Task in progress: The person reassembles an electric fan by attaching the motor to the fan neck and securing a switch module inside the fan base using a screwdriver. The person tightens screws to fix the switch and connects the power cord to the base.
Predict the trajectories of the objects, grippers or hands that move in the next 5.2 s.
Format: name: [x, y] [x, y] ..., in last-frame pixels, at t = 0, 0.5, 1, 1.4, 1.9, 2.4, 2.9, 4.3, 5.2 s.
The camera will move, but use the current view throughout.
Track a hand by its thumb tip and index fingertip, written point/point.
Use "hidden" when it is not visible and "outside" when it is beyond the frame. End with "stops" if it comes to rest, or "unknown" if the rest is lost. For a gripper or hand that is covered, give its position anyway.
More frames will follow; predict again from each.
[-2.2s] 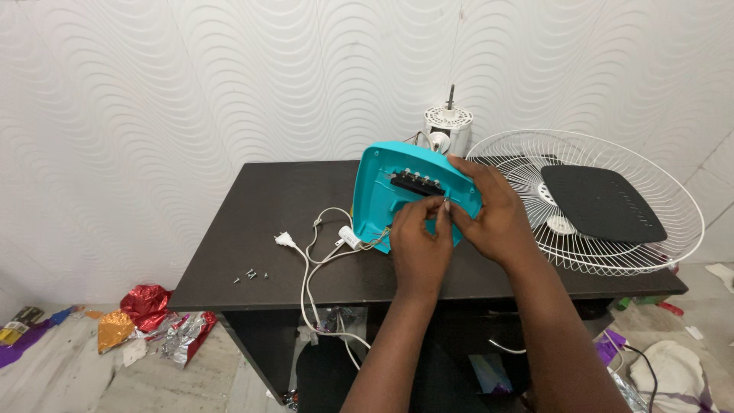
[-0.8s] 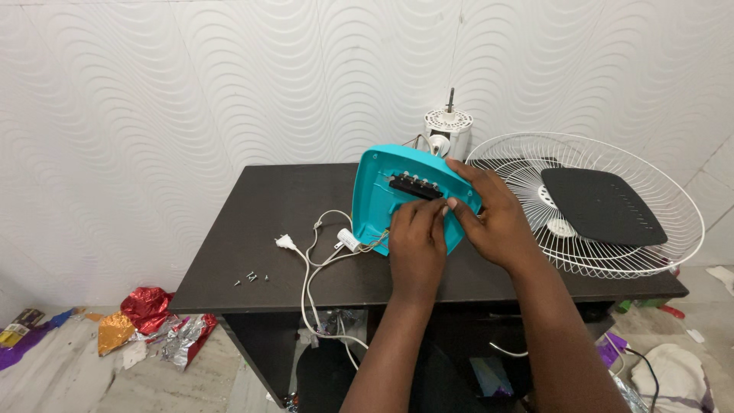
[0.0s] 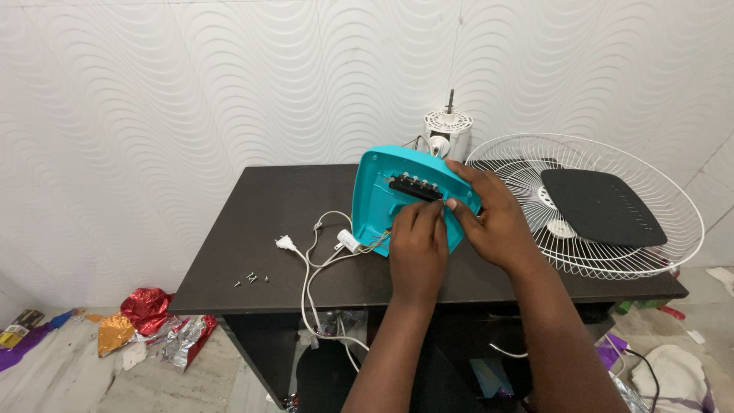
right hand: [445, 204]/[449, 160] [448, 200]/[450, 161] [453, 197]/[450, 161] stops

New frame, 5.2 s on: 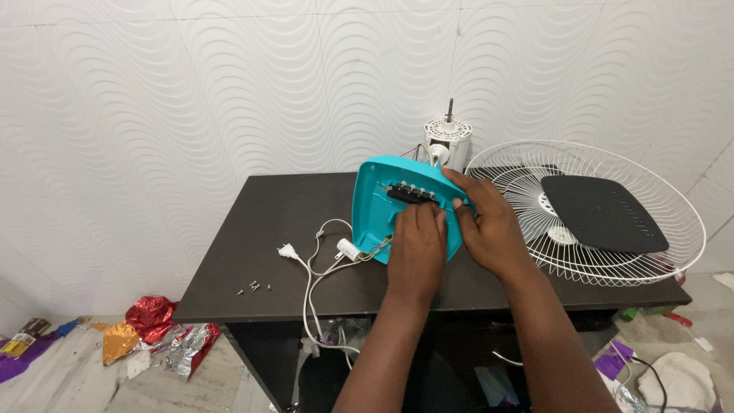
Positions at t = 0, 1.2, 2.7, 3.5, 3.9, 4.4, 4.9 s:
teal fan base with white motor: [409, 208] [409, 208] [390, 215] [419, 218] stops
yellow screwdriver: hidden hidden hidden [358, 217] [356, 218] [315, 212] [404, 255]
left hand: [446, 216]/[437, 212] [443, 217]/[436, 212] [360, 239]/[343, 223] [354, 238]/[352, 228] [356, 227]/[349, 222] [303, 222]/[300, 225] [400, 287]/[393, 281]
right hand: [455, 202]/[446, 168] [452, 205]/[446, 167] [439, 268]/[429, 246] [446, 239]/[450, 237] [442, 240]/[446, 242] [441, 242]/[446, 246] [439, 238]/[443, 239]

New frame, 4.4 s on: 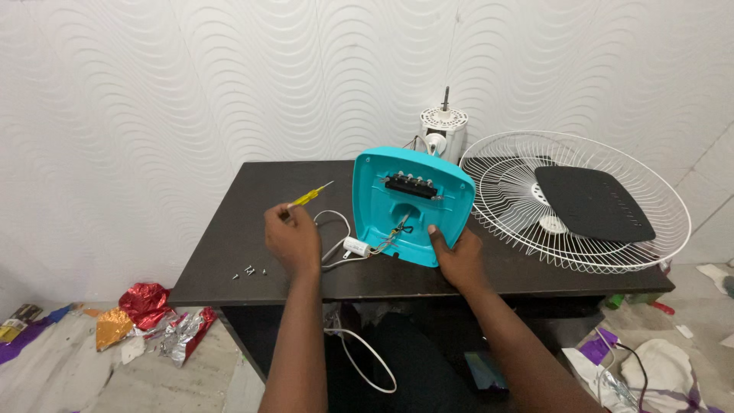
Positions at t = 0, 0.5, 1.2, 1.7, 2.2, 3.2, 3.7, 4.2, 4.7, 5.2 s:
teal fan base with white motor: [412, 204] [411, 202] [411, 203] [408, 204] [408, 210] [400, 218] [399, 215] [399, 215] [405, 220] [404, 218]
yellow screwdriver: [307, 197] [395, 239] [424, 229] [416, 226] [321, 178] [335, 204] [344, 225] [424, 228] [457, 224] [464, 225]
left hand: [295, 208]/[292, 211] [390, 270]/[383, 265] [413, 250]/[406, 262] [403, 249]/[393, 252] [299, 202]/[299, 184] [319, 228]/[322, 212] [342, 252]/[322, 239] [423, 272]/[411, 250] [388, 212]/[344, 167] [383, 211]/[345, 168]
right hand: [431, 228]/[436, 233] [430, 225]/[433, 227] [431, 225]/[432, 230] [430, 233]/[437, 215] [439, 253]/[437, 233] [432, 249]/[431, 223] [444, 234]/[448, 221] [424, 240]/[423, 233] [452, 229]/[456, 224] [462, 226]/[462, 228]

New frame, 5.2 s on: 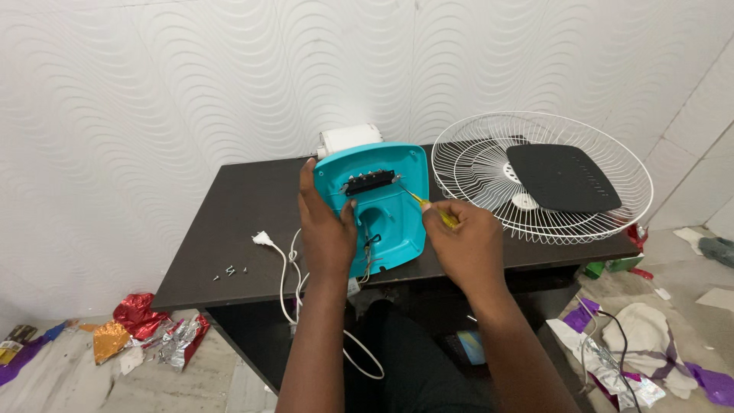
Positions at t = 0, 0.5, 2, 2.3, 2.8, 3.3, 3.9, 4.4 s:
yellow screwdriver: [428, 206] [426, 201] [419, 188] [416, 192] [420, 192] stops
right hand: [425, 208]/[428, 210] [422, 200]/[425, 207] [414, 187]/[431, 197] [409, 193]/[423, 187] [414, 197]/[427, 186] [414, 192]/[427, 178] [410, 192]/[424, 181] [412, 191]/[432, 192]

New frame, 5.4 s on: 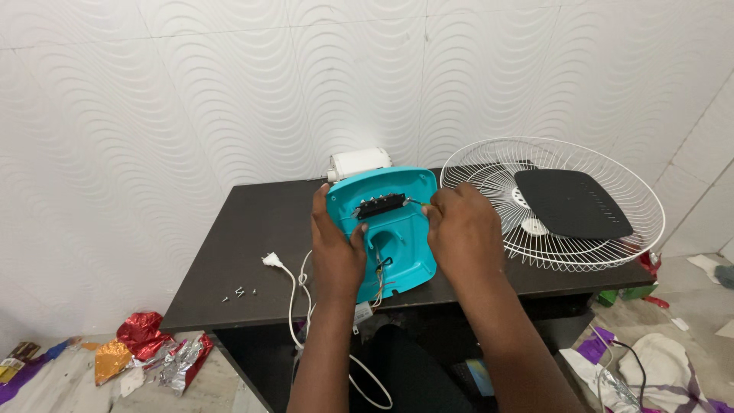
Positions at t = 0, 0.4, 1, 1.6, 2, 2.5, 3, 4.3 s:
yellow screwdriver: [427, 208] [433, 211] [431, 213] [423, 207] [423, 209] [426, 212] [421, 231] [395, 272]
left hand: [363, 223]/[323, 185] [363, 223]/[322, 185] [362, 224]/[322, 185] [364, 222]/[325, 183] [363, 223]/[323, 183] [364, 232]/[316, 188] [357, 247]/[320, 217] [358, 272]/[348, 262]
right hand: [426, 208]/[436, 210] [424, 216]/[436, 202] [421, 220]/[435, 208] [417, 206]/[431, 212] [418, 210]/[432, 214] [418, 214]/[432, 216] [410, 231]/[423, 230] [376, 297]/[380, 269]

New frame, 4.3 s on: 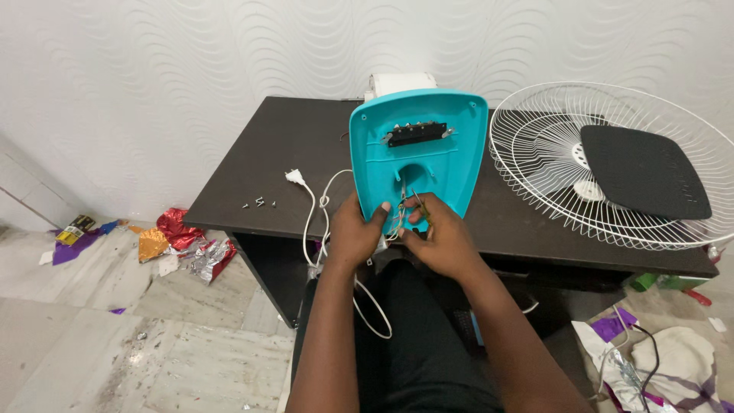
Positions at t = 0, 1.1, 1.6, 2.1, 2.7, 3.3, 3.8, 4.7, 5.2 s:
yellow screwdriver: [424, 211] [421, 217] [433, 203] [433, 200] [435, 202] [432, 209] [442, 207] [438, 204] [436, 204]
white cylindrical capacitor: [380, 244] [387, 246] [399, 234] [401, 219] [408, 204] [417, 195] [422, 190] [415, 181] [415, 178]
left hand: [385, 205]/[376, 194] [387, 205]/[369, 193] [393, 208]/[361, 205] [401, 237]/[388, 216] [412, 218]/[393, 194] [398, 214]/[406, 185] [399, 195]/[396, 198] [411, 186]/[404, 188] [402, 187]/[398, 187]
right hand: [400, 233]/[409, 206] [390, 238]/[400, 212] [399, 213]/[410, 205] [408, 193]/[407, 195] [413, 191]/[418, 182] [407, 218]/[416, 181] [414, 207]/[423, 176] [416, 195]/[417, 179] [409, 200]/[421, 173]

